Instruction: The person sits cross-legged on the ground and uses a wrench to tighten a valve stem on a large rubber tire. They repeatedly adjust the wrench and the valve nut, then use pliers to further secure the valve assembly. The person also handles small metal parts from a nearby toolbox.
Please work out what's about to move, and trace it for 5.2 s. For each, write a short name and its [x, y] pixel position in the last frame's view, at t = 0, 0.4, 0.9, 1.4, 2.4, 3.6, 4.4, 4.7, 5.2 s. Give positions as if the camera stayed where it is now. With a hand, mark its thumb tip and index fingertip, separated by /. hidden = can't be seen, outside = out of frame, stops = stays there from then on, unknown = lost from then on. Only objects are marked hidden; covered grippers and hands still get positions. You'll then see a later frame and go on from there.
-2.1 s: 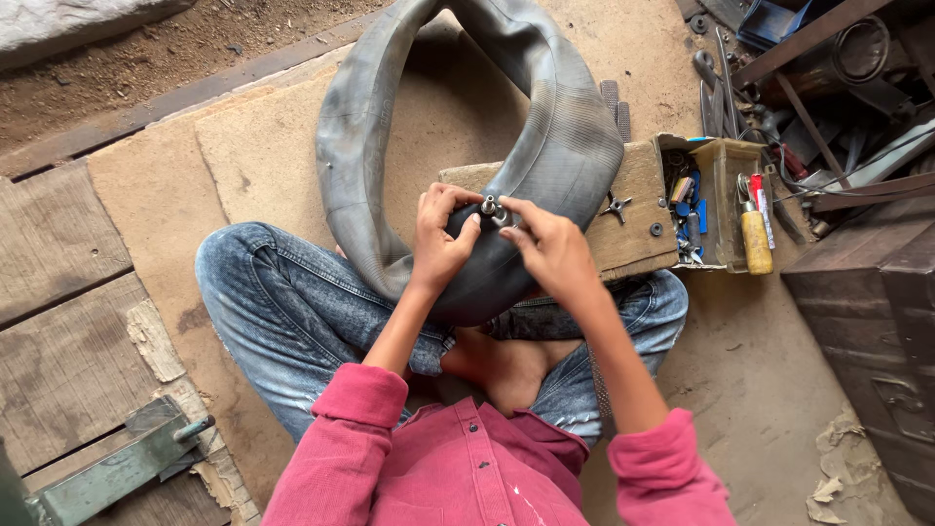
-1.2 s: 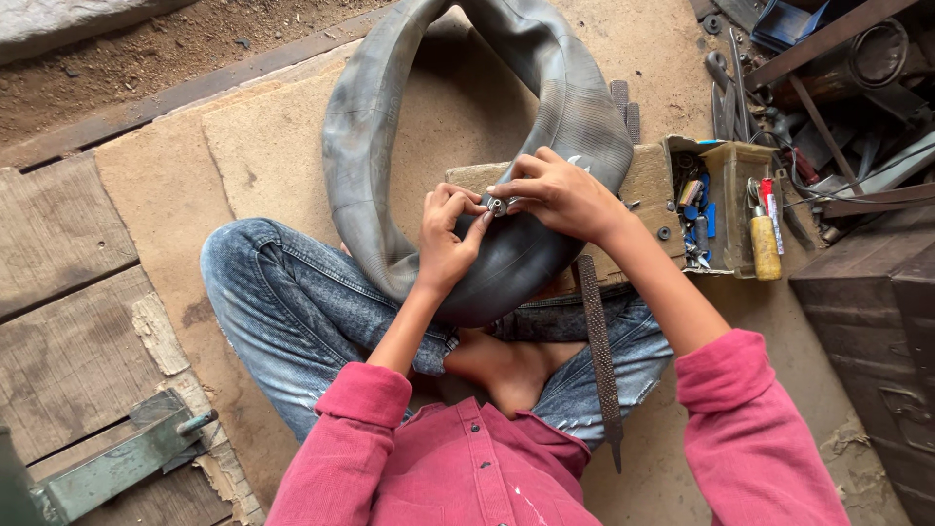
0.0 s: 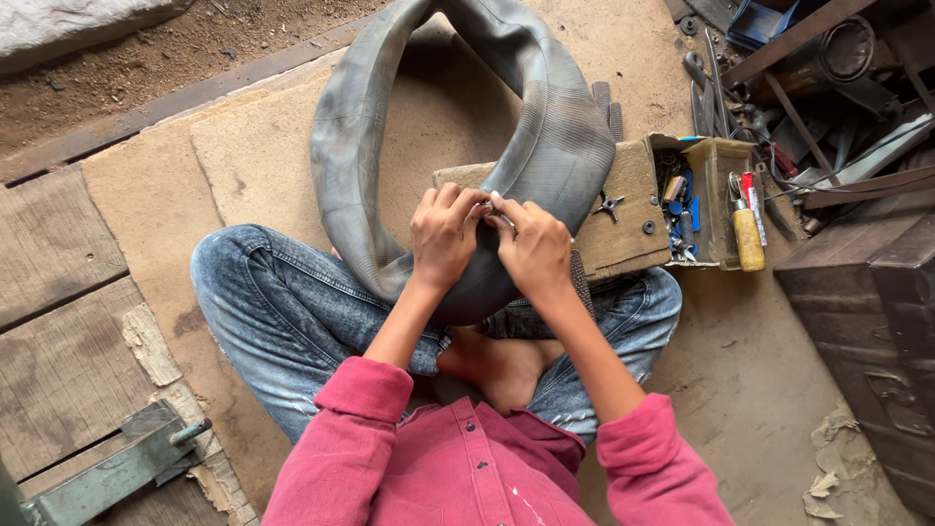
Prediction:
small silver open-ended wrench: [505, 221] [488, 232] [488, 247] [505, 245] [515, 178] [517, 185] [516, 210] [498, 213] [484, 223]
left hand: [480, 206]/[484, 198] [479, 207]/[480, 201] [488, 213]/[486, 201] [473, 207]/[478, 200] [471, 219]/[469, 197] [481, 199]/[499, 183] [478, 201]/[488, 189] stops
right hand: [495, 217]/[494, 196] [485, 233]/[501, 202] [486, 255]/[494, 220] [497, 254]/[502, 230] [506, 208]/[500, 188] [498, 211]/[509, 190] [488, 210]/[506, 199] [486, 212]/[505, 211] [475, 264]/[495, 218]

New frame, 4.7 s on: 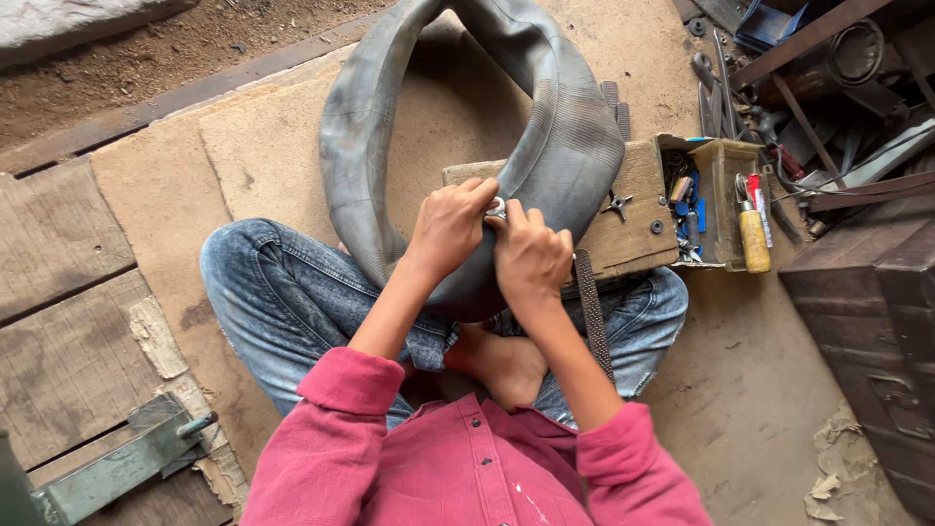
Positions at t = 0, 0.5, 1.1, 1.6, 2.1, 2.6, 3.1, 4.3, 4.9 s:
small silver open-ended wrench: [505, 218] [491, 227] [536, 221] [518, 192] [511, 192] [528, 178] [530, 173] [526, 174] [523, 183]
left hand: [486, 204]/[490, 196] [485, 206]/[490, 196] [492, 206]/[488, 198] [488, 204]/[499, 188] [487, 213]/[493, 200] [497, 224]/[479, 189] [496, 226]/[482, 199] [490, 206]/[493, 196] [488, 205]/[490, 195]
right hand: [493, 216]/[512, 215] [482, 269]/[502, 222] [515, 222]/[525, 204] [518, 201]/[506, 185] [508, 206]/[513, 182] [520, 198]/[515, 183] [519, 195]/[523, 182] [512, 200]/[508, 188] [507, 210]/[505, 193]

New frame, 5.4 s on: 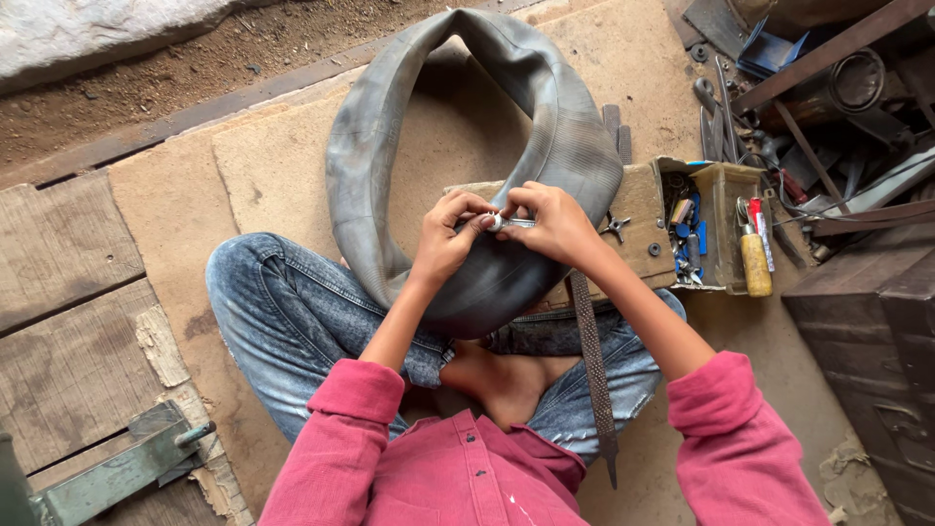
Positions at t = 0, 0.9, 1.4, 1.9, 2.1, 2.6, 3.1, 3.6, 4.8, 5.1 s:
small silver open-ended wrench: [523, 224] [518, 233] [512, 239] [509, 244] [508, 247] [502, 248] [510, 271] [541, 222] [527, 194] [519, 200]
right hand: [499, 235]/[511, 214] [495, 235]/[504, 215] [492, 238]/[501, 210] [491, 237]/[508, 219] [496, 239]/[514, 222] [495, 240]/[514, 230] [505, 246]/[512, 238] [537, 225]/[533, 214] [512, 223]/[499, 206] [507, 226]/[497, 208]

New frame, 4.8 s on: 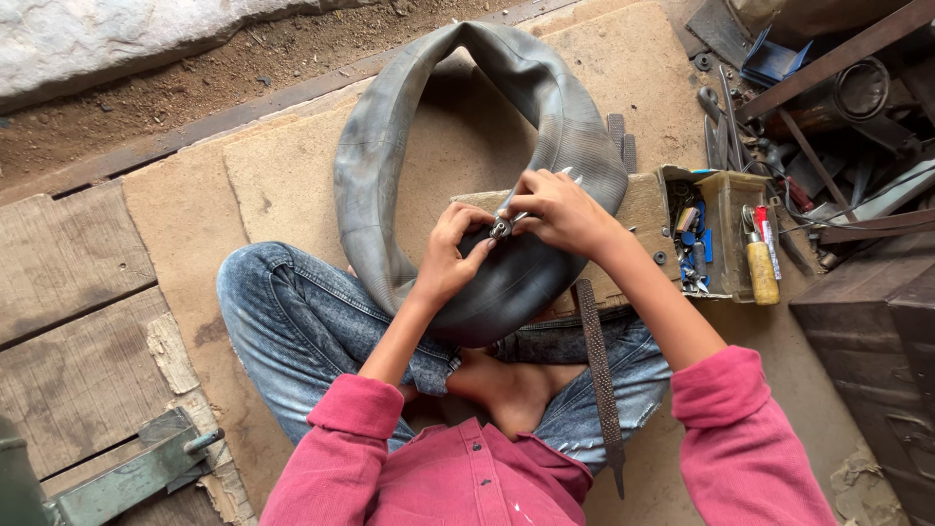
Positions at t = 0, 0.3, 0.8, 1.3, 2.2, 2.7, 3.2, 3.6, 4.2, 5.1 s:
small silver open-ended wrench: [532, 205] [523, 210] [530, 207] [532, 214] [533, 221] [534, 229] [535, 237] [534, 249] [530, 260] [530, 267]
left hand: [491, 243]/[490, 221] [491, 245]/[490, 222] [495, 244]/[488, 225] [496, 245]/[485, 240] stops
right hand: [517, 234]/[504, 216] [511, 237]/[502, 219] [537, 216]/[533, 199] [539, 219]/[543, 197] [537, 227]/[543, 217] [534, 235]/[544, 226] [533, 242]/[549, 241] [530, 253]/[546, 254] [523, 262]/[539, 269] [528, 272]/[535, 291]

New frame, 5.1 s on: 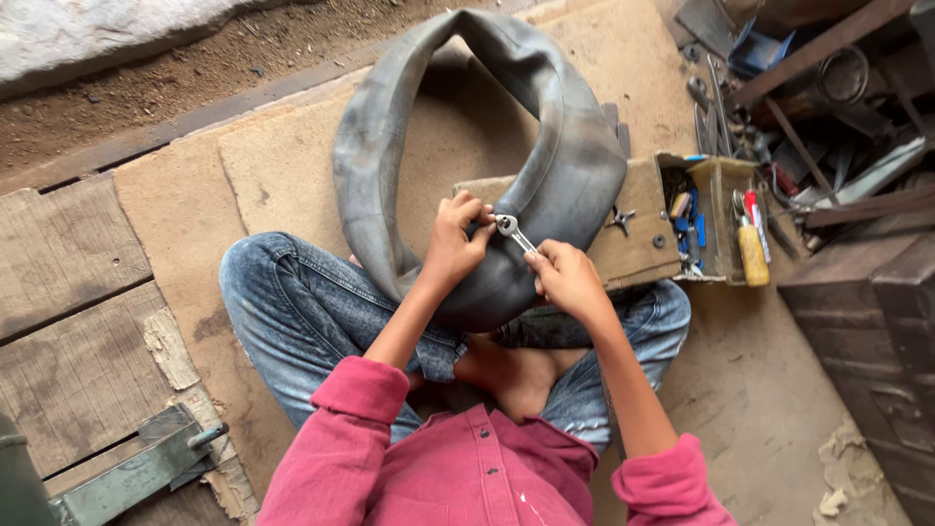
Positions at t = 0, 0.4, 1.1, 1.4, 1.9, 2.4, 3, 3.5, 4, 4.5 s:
small silver open-ended wrench: [530, 250] [525, 249] [514, 254] [509, 257] [500, 257] [560, 251] [537, 208] [527, 202] [526, 218] [518, 231]
left hand: [489, 228]/[486, 224] [490, 226]/[487, 219] [488, 225]/[484, 225] [490, 224]/[484, 224] [487, 226]/[483, 225] [494, 228]/[486, 220] [491, 229]/[491, 205] [501, 213]/[504, 198] [495, 205]/[495, 199] [496, 203]/[493, 200]
right hand: [529, 254]/[535, 273] [526, 253]/[527, 272] [512, 260]/[507, 276] [508, 265]/[498, 274] [495, 269]/[485, 271] [564, 255]/[557, 267] [543, 212]/[526, 206] [527, 207]/[520, 203] [522, 216]/[539, 221] [515, 226]/[528, 240]

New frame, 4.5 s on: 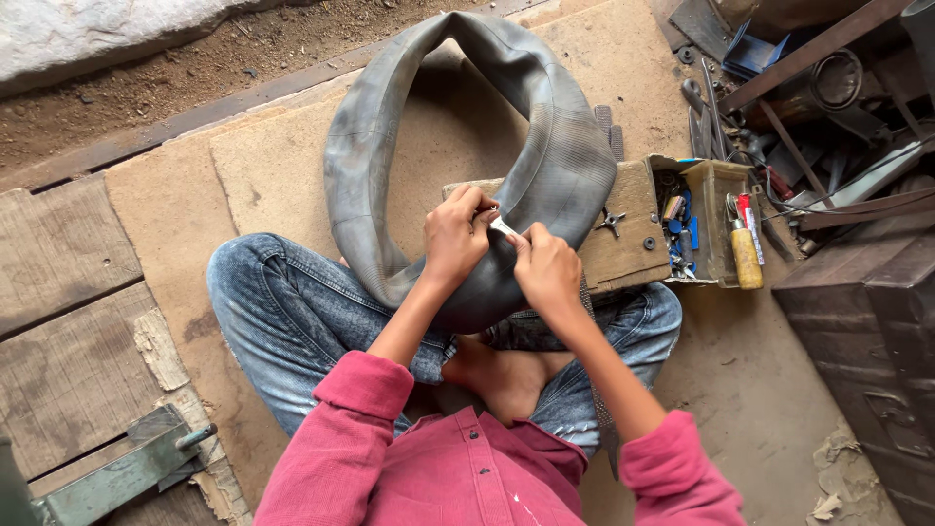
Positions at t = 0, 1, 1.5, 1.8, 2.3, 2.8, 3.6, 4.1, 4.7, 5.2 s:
small silver open-ended wrench: [516, 238] [513, 248] [495, 252] [489, 251] [487, 259] [504, 283] [532, 211] [533, 204] [506, 189] [501, 193]
right hand: [513, 233]/[526, 247] [511, 245]/[508, 237] [494, 249]/[492, 252] [486, 250]/[479, 253] [496, 249]/[489, 248] [508, 279]/[501, 277] [534, 210]/[525, 213] [520, 220]/[535, 201] [496, 204]/[514, 184] [492, 204]/[511, 183]

